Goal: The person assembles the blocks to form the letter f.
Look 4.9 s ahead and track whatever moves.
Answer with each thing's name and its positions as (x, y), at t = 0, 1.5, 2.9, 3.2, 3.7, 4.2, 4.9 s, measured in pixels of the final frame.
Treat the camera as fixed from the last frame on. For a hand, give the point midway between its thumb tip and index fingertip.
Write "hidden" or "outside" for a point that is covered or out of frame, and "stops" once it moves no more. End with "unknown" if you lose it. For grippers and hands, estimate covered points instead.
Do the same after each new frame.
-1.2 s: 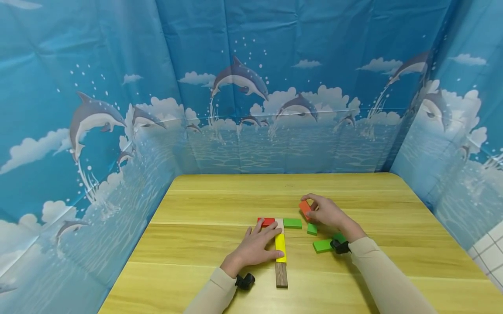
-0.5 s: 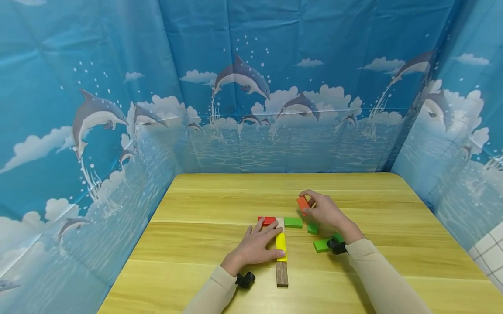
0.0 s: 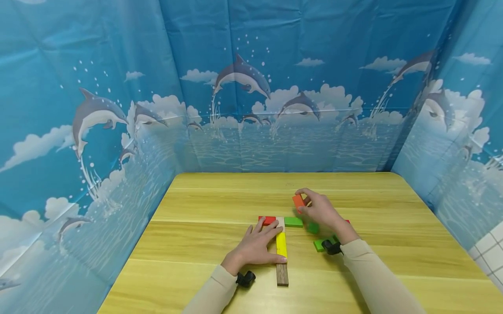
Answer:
orange rectangular block: (299, 202) (282, 205) (280, 209) stops
right hand: (304, 201) (289, 204) (287, 208) (287, 208) (288, 205) (289, 203) (300, 201)

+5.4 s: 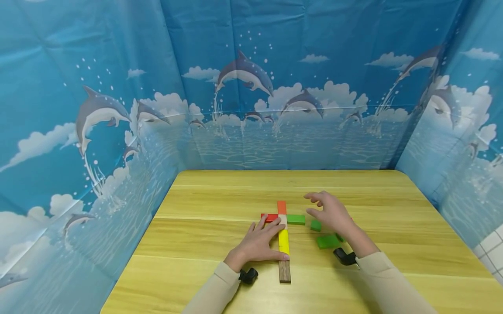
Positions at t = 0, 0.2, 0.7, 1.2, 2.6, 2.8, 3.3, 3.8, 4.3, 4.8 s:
green rectangular block: (326, 242) (326, 242) (326, 242) (326, 242) (327, 243) (327, 243) (323, 240) (322, 236) (318, 231) (314, 222)
right hand: (313, 204) (319, 208) (328, 219) (332, 235) (333, 246) (332, 246) (328, 241) (327, 236) (323, 230) (320, 222)

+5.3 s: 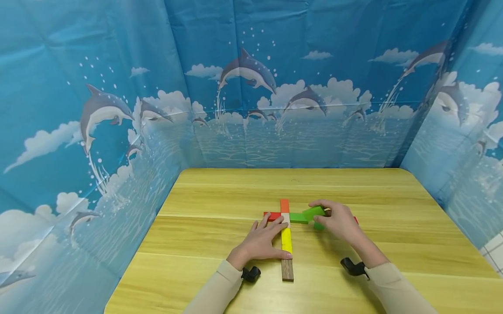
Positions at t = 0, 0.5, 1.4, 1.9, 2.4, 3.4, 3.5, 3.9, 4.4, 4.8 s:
green rectangular block: (313, 214) (308, 206) (300, 193) (297, 195) (296, 194) (292, 194) stops
right hand: (318, 213) (313, 204) (305, 192) (304, 193) (302, 193) (296, 194) stops

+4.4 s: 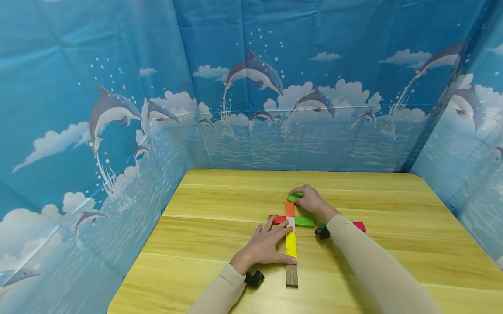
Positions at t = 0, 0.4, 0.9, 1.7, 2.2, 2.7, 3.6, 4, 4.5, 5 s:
right hand: (299, 197) (299, 197) (299, 196) (307, 190) (316, 192) (325, 201) (329, 222) stops

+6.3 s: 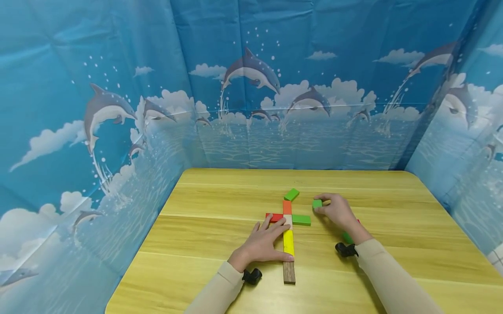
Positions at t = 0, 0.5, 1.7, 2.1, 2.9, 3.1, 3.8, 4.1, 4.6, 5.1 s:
small green square block: (317, 204) (312, 200) (306, 192) (304, 191) stops
right hand: (322, 203) (318, 199) (312, 191) (310, 190) (309, 189) (309, 189) (316, 187) (320, 187) (328, 192) (346, 205)

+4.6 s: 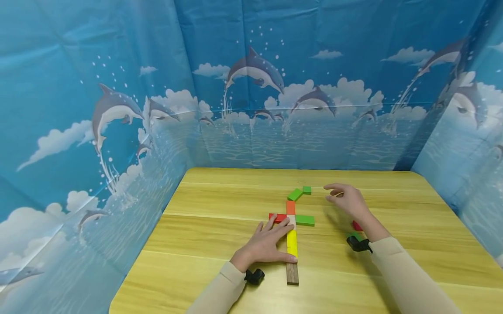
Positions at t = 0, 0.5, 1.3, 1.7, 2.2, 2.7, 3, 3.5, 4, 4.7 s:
magenta square block: (357, 226) (357, 226) (357, 224) (357, 223) (359, 224) (356, 224) (357, 223) (352, 221) (347, 217) (335, 210)
right hand: (332, 192) (351, 205) (360, 221) (361, 224) (362, 224) (359, 223) (360, 223) (355, 220) (349, 215) (338, 207)

